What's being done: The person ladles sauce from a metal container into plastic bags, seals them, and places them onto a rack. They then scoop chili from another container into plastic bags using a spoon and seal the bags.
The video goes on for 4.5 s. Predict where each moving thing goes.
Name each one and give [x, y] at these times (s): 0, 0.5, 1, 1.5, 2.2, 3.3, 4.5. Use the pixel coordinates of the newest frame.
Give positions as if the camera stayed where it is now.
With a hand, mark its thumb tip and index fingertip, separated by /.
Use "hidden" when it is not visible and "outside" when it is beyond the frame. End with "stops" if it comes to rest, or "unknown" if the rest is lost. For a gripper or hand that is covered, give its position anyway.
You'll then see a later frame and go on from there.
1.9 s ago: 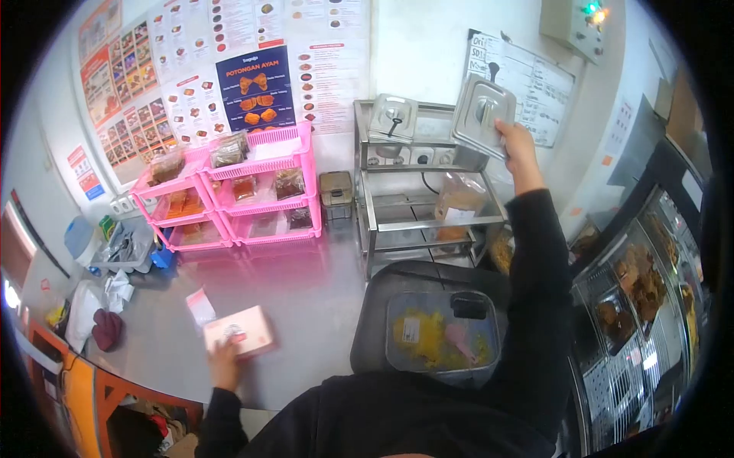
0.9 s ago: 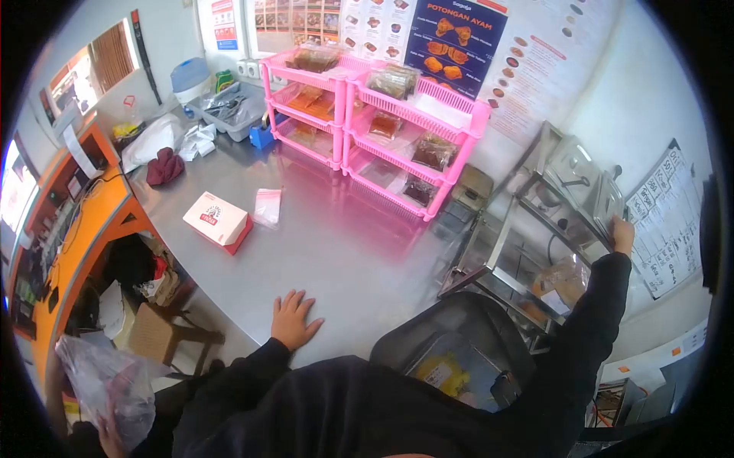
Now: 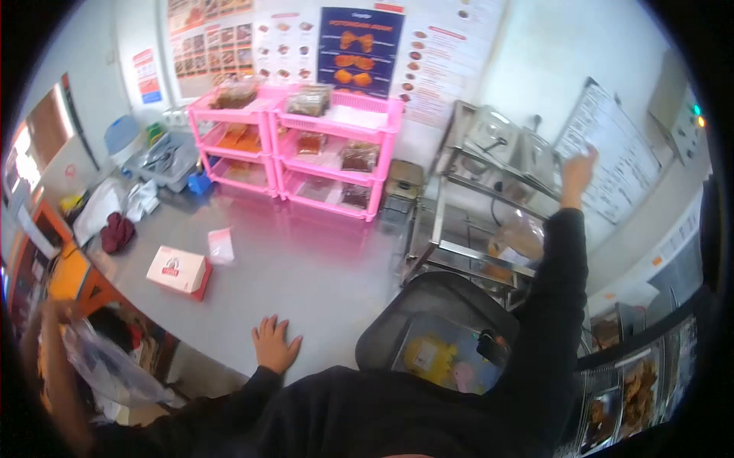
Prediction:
steel pan of chili: [486, 144] [486, 144] [486, 144] [501, 129] [324, 296] [291, 296] [291, 296]
steel pan lid: [492, 134] [492, 134] [491, 130] [510, 105] [306, 267] [359, 248] [359, 283]
black long-handled spoon: [494, 144] [494, 144] [494, 144] [509, 133] hidden [291, 327] [291, 327]
pack of small zip bags: [220, 246] [220, 246] [220, 246] [220, 246] [220, 246] [218, 242] [276, 407]
left hand: [299, 340]/[285, 323] [299, 340]/[284, 323] [300, 340]/[286, 324] [300, 340]/[286, 324] [267, 306]/[287, 286] [229, 262]/[224, 259] [259, 386]/[240, 360]
right hand: [574, 156]/[582, 146] [497, 143]/[500, 145] [496, 141]/[499, 143] [520, 111]/[522, 126] [324, 263]/[335, 260] [363, 252]/[366, 244] [289, 399]/[287, 391]

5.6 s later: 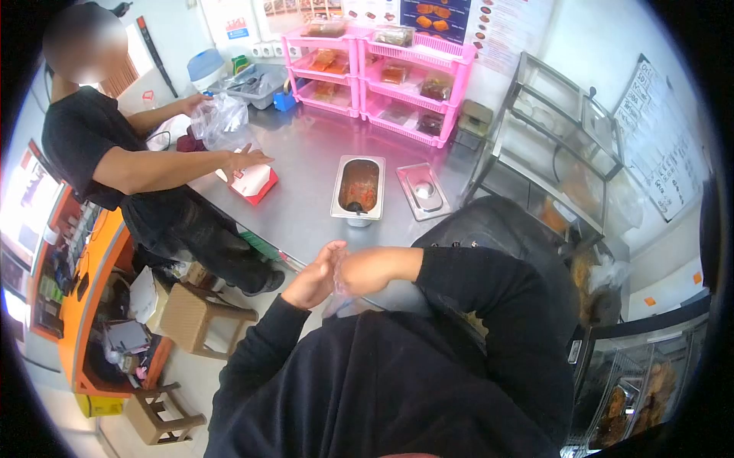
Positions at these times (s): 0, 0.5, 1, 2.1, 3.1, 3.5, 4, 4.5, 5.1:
pack of small zip bags: [339, 286] [369, 273] [423, 187] [434, 209] [423, 203] stops
small clear zip bag: hidden hidden [488, 173] [474, 286] [492, 307] hidden hidden hidden [487, 320]
left hand: [334, 268]/[344, 246] [371, 294]/[381, 266] [433, 211]/[439, 181] [478, 297]/[470, 295] [489, 336]/[486, 332] [500, 323]/[498, 324] [518, 306]/[506, 304] [515, 312]/[509, 313] [482, 328]/[481, 319]
right hand: [352, 293]/[355, 289] [380, 250]/[378, 245] [497, 177]/[495, 160] [501, 293]/[510, 279] [500, 324]/[493, 320] [525, 325]/[517, 322] [534, 312]/[534, 309] [536, 324]/[532, 317] [499, 335]/[498, 326]

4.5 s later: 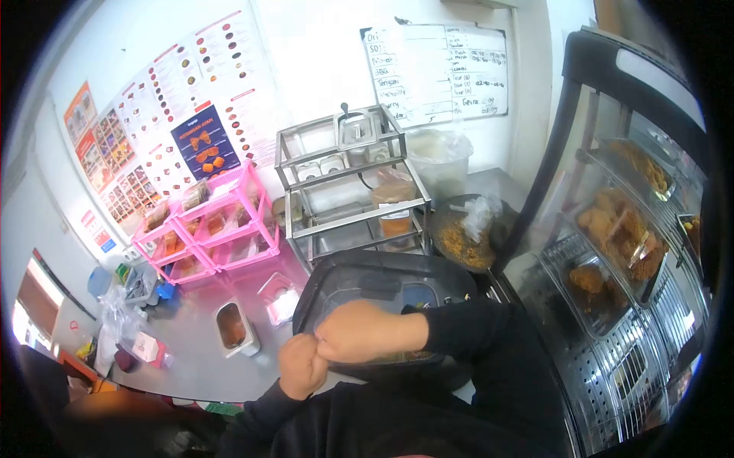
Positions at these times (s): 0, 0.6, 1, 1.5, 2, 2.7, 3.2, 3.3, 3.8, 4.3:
black long-handled spoon: [238, 344] [238, 344] [238, 344] [238, 344] [238, 344] [231, 338] [243, 323] [244, 338] [258, 336] [275, 333]
small clear zip bag: hidden [297, 366] [243, 391] [242, 394] [210, 378] [201, 346] [205, 336] [202, 331] [209, 331] [201, 333]
left hand: [318, 346]/[314, 350] [300, 372]/[302, 366] [241, 394]/[244, 376] [247, 403]/[244, 375] [228, 391]/[227, 365] [194, 345]/[207, 337] [201, 328]/[212, 325] [199, 327]/[209, 323] [208, 330]/[216, 324] [203, 336]/[207, 325]
right hand: [327, 345]/[336, 339] [310, 370]/[300, 365] [277, 395]/[269, 393] [246, 394]/[240, 389] [224, 375]/[208, 376] [209, 338]/[218, 337] [218, 324]/[225, 325] [217, 331]/[225, 337] [236, 319]/[239, 330] [267, 309]/[263, 319]

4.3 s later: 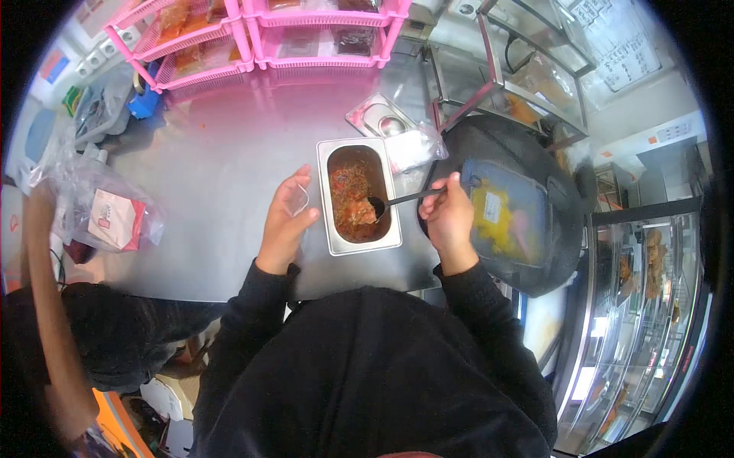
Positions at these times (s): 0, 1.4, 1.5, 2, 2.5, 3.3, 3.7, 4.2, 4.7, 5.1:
black long-handled spoon: [411, 197] [434, 217] [447, 230] [425, 230] [383, 198] [421, 194] [433, 181] [473, 161] [483, 209] [496, 179]
small clear zip bag: [297, 200] [370, 203] [372, 204] [372, 206] [298, 215] [307, 211] [310, 207] [351, 193] [369, 202] [371, 206]
left hand: [316, 209]/[308, 178] [386, 217]/[378, 184] [386, 218]/[378, 184] [392, 218]/[376, 181] [287, 205]/[298, 169] [284, 206]/[308, 170] [305, 208]/[317, 167] [353, 213]/[359, 176] [377, 224]/[387, 181] [377, 234]/[387, 193]
right hand: [459, 175]/[437, 185] [385, 252]/[409, 224] [396, 267]/[420, 238] [442, 315]/[459, 276] [386, 210]/[386, 211] [445, 186]/[427, 193] [469, 170]/[450, 173] [549, 159]/[520, 154] [546, 234]/[500, 220] [575, 185]/[537, 178]

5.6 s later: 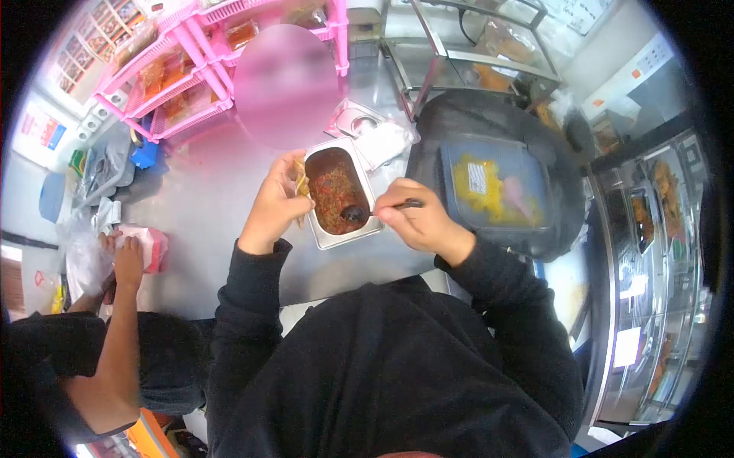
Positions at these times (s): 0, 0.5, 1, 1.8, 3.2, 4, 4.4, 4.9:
black long-handled spoon: [382, 210] [379, 162] [367, 180] [356, 189] stops
small clear zip bag: [302, 187] [317, 181] [286, 176] [368, 171] [405, 36] outside outside outside
left hand: [308, 203]/[307, 152] [334, 182]/[321, 140] [276, 176]/[290, 126] [339, 156]/[341, 148] [291, 210]/[241, 186] [289, 218]/[281, 208] [278, 224]/[271, 225] [280, 222]/[271, 222]
right hand: [377, 217]/[378, 215] [428, 138]/[411, 152] [394, 182]/[391, 171] [388, 141]/[381, 140] outside outside outside outside

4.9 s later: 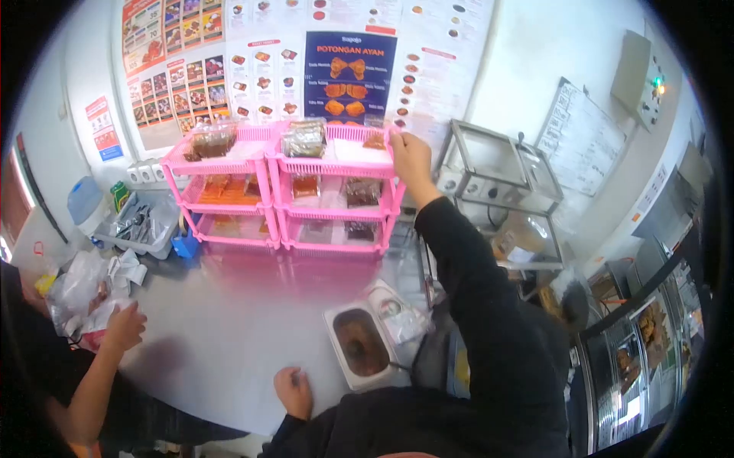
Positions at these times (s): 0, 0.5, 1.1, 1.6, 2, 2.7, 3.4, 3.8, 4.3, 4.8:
pack of small zip bags: [407, 325] [405, 330] [403, 327] [373, 384] [337, 390] [305, 383] [277, 353] stops
small clear zip bag: hidden hidden hidden hidden hidden [342, 394] [386, 403] [337, 420] [344, 420] [372, 449]
left hand: [304, 375]/[297, 372] [354, 402]/[353, 394] [358, 406]/[357, 399] [357, 407]/[357, 373] [316, 410]/[313, 391] [290, 409]/[279, 388] [259, 364]/[244, 347] [333, 426]/[338, 417] [343, 431]/[347, 427] [377, 451]/[374, 450]
right hand: [394, 137]/[395, 141] [404, 314]/[401, 303] [419, 316]/[417, 313] [442, 395]/[437, 386] [369, 397]/[383, 394] [335, 397]/[330, 388] [400, 389]/[406, 381] [344, 410]/[353, 407] [351, 423]/[349, 400] [386, 456]/[387, 447]

